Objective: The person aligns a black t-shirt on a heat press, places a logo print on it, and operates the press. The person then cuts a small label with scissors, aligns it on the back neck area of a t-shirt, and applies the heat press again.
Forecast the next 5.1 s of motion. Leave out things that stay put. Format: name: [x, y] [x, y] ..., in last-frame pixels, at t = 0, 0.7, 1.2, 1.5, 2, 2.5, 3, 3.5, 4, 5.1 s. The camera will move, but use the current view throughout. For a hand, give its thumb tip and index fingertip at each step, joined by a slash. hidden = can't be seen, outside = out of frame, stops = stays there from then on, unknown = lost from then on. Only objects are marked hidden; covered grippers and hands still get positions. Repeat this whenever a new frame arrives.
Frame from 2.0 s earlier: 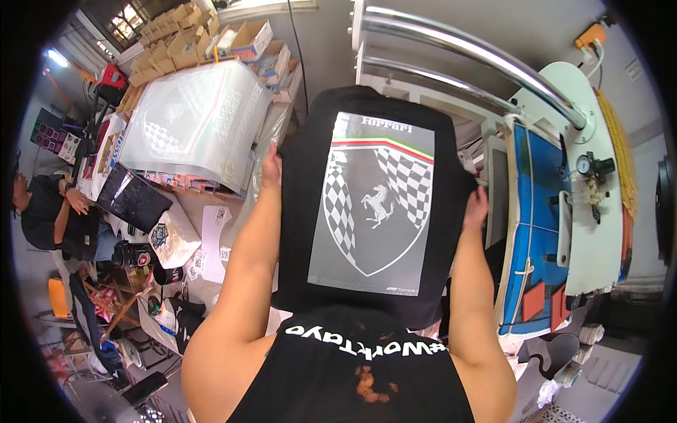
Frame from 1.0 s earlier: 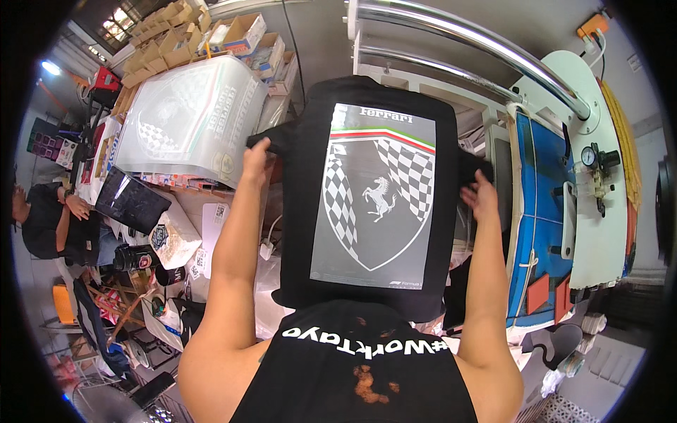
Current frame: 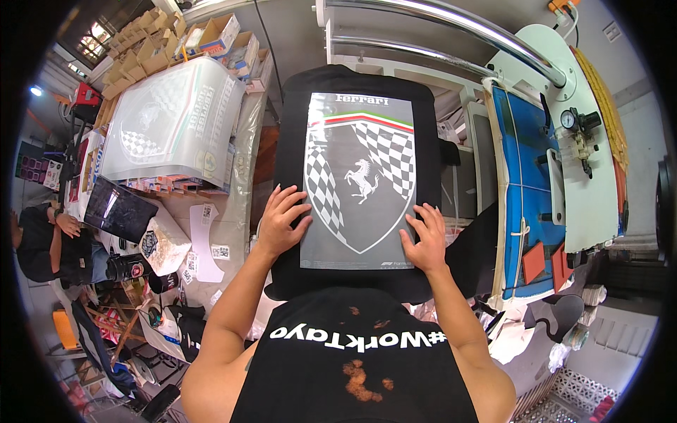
black t-shirt with Ferrari transfer film: [359, 182] [360, 186] [356, 186] [358, 185] [356, 184] [361, 179] [362, 181] [360, 176] [469, 166] [469, 166]
sliding heat press head with blue plate: [548, 180] [548, 180] [548, 180] [548, 180] [548, 180] [548, 180] [548, 180] [548, 180] [548, 180] [472, 178]
left hand: [309, 218]/[308, 208] [249, 130]/[267, 130] [242, 133]/[248, 129] [270, 202]/[275, 205] [241, 249]/[242, 250] [244, 247]/[246, 244] [304, 271]/[307, 262] unknown
right hand: [404, 232]/[409, 218] [464, 142]/[453, 137] [473, 135]/[464, 130] [436, 209]/[428, 209] [459, 254]/[461, 244] [463, 249]/[463, 242] [421, 272]/[422, 257] [420, 271]/[418, 257] [549, 265]/[559, 261] [487, 261]/[540, 253]

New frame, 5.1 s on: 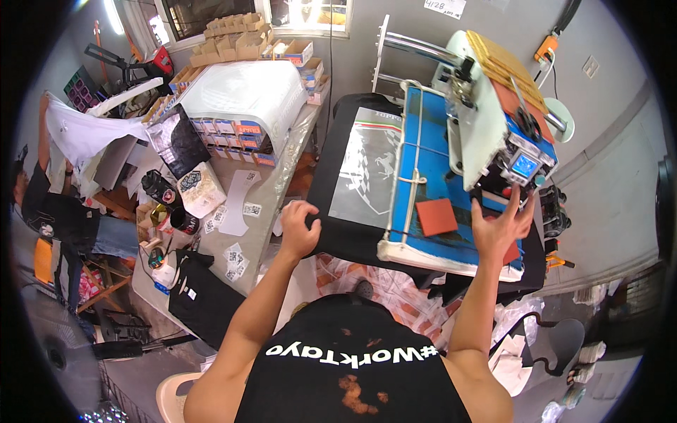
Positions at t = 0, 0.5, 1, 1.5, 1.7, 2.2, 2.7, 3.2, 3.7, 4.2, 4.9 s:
sliding heat press head with blue plate: [465, 159] [395, 152] [402, 152] [396, 149] stops
black t-shirt with Ferrari print: [532, 259] [532, 259] [532, 259] [500, 247] [517, 249] [556, 302] [591, 279] [604, 155] [536, 211] [526, 219] [501, 213]
left hand: [316, 223]/[314, 213] [262, 295]/[257, 288] [348, 318]/[349, 312] [493, 273]/[497, 269] [498, 268]/[503, 261] [476, 298]/[480, 286] [532, 207]/[541, 190] [585, 29]/[575, 11] [477, 244]/[486, 235] [481, 258]/[481, 243] [483, 155]/[483, 148]
right hand: [479, 204]/[517, 186] [393, 183]/[440, 140] [430, 203]/[450, 169] [514, 197]/[519, 196] [518, 199]/[519, 196] [611, 305]/[618, 298] [652, 265]/[653, 259] unknown

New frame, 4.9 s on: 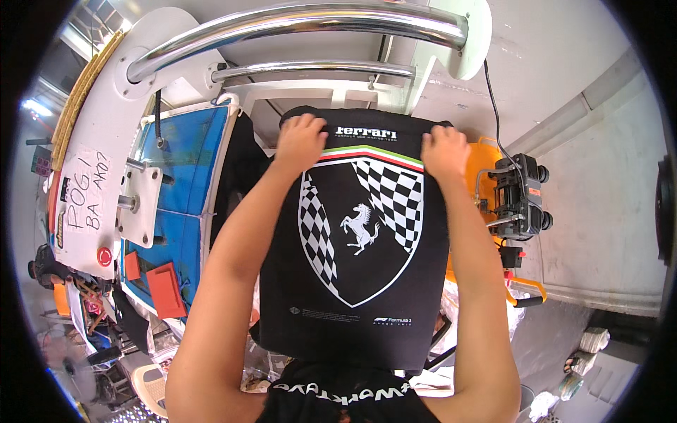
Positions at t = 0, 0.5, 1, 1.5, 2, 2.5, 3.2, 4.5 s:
sliding heat press head with blue plate: [143, 201] [143, 201] [143, 201] [143, 201] [143, 201] [143, 201] [150, 208] [233, 225]
left hand: [320, 136]/[320, 123] [261, 251]/[267, 250] [250, 289]/[258, 286] [267, 299]/[268, 304] [268, 305]/[273, 309] [258, 327]/[257, 320] [119, 256]/[110, 247] [115, 314]/[116, 305]
right hand: [426, 137]/[435, 135] [444, 291]/[431, 290] [453, 333]/[447, 322] [377, 192]/[391, 173] [356, 141]/[370, 121] [408, 290]/[429, 271] [398, 336]/[422, 321] [232, 328]/[347, 350]

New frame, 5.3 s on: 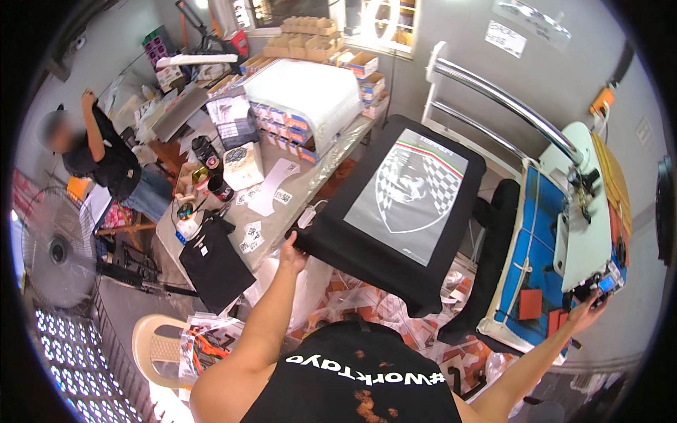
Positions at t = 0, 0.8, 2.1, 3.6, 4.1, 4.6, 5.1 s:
black t-shirt with Ferrari transfer film: [402, 201] [406, 200] outside hidden hidden hidden hidden
sliding heat press head with blue plate: [561, 243] [551, 256] stops
plain black t-shirt: [215, 264] [215, 264] [215, 264] [222, 286] [276, 339] [321, 367] [360, 396]
beige paper insert: hidden hidden hidden hidden hidden [354, 352] [438, 381]
left hand: [294, 229]/[301, 230] [266, 217]/[274, 211] outside [219, 318]/[223, 300] [259, 311]/[261, 306] [332, 369]/[341, 349] [336, 388]/[329, 385]
right hand: [598, 288]/[608, 290] [490, 271]/[481, 262] [210, 406]/[211, 398] [309, 290]/[303, 288] [302, 325]/[310, 314] [352, 386]/[359, 388] [432, 411]/[438, 408]

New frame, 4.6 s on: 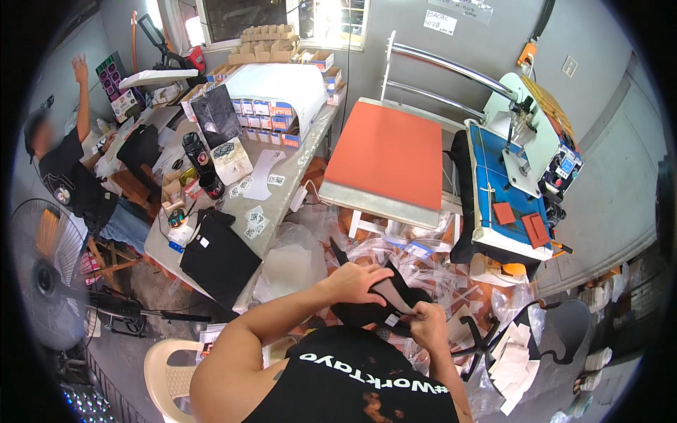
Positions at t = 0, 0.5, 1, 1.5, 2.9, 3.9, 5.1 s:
plain black t-shirt: [376, 301] [405, 339] [421, 329] [405, 276] [372, 195] [383, 182] [382, 187]
beige paper insert: [389, 293] [461, 320] [515, 355] stops
left hand: [385, 302]/[386, 279] [386, 337]/[378, 337] [411, 334]/[400, 333] [522, 169]/[529, 136] [296, 170]/[298, 163] [320, 175]/[329, 186] [289, 191]/[289, 193]
right hand: [406, 317]/[414, 316] [471, 343]/[474, 340] [418, 337]/[424, 316] [413, 307]/[415, 300] [464, 238]/[463, 231] [443, 211]/[429, 220] [518, 204]/[530, 199]

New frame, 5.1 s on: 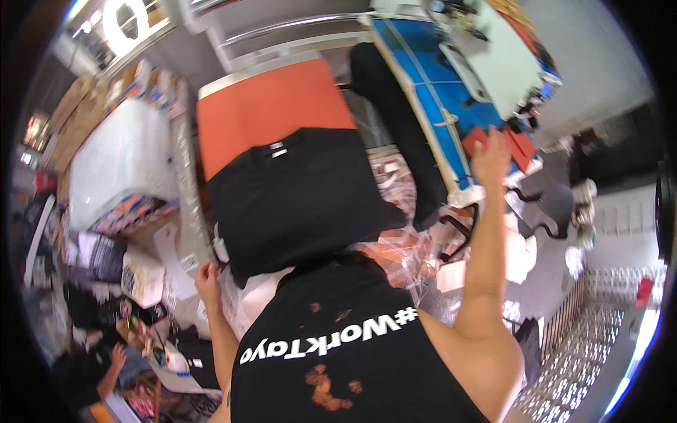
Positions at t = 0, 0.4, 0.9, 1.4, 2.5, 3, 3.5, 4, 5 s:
plain black t-shirt: [296, 201] [296, 201] [296, 204] [295, 207] [296, 203] [291, 202] [280, 212] [279, 213] [279, 202]
small red square pad: [475, 142] [330, 179] [247, 124] hidden hidden hidden hidden hidden hidden
small neck label transfer: hidden hidden hidden hidden hidden hidden [171, 301] [172, 300] [266, 239]
left hand: [210, 264]/[212, 262] [275, 225]/[264, 202] [233, 124]/[234, 117] [266, 148]/[265, 141] [272, 166]/[266, 147] [276, 177]/[270, 152] [198, 305]/[198, 305] [179, 297]/[173, 307] [268, 242]/[268, 241]
right hand: [481, 141]/[495, 130] [342, 192]/[345, 181] [285, 150]/[285, 136] [289, 149]/[288, 144] [292, 149]/[290, 136] [276, 171]/[271, 154] [277, 166]/[275, 149] [279, 165]/[277, 149] [284, 232]/[284, 225]

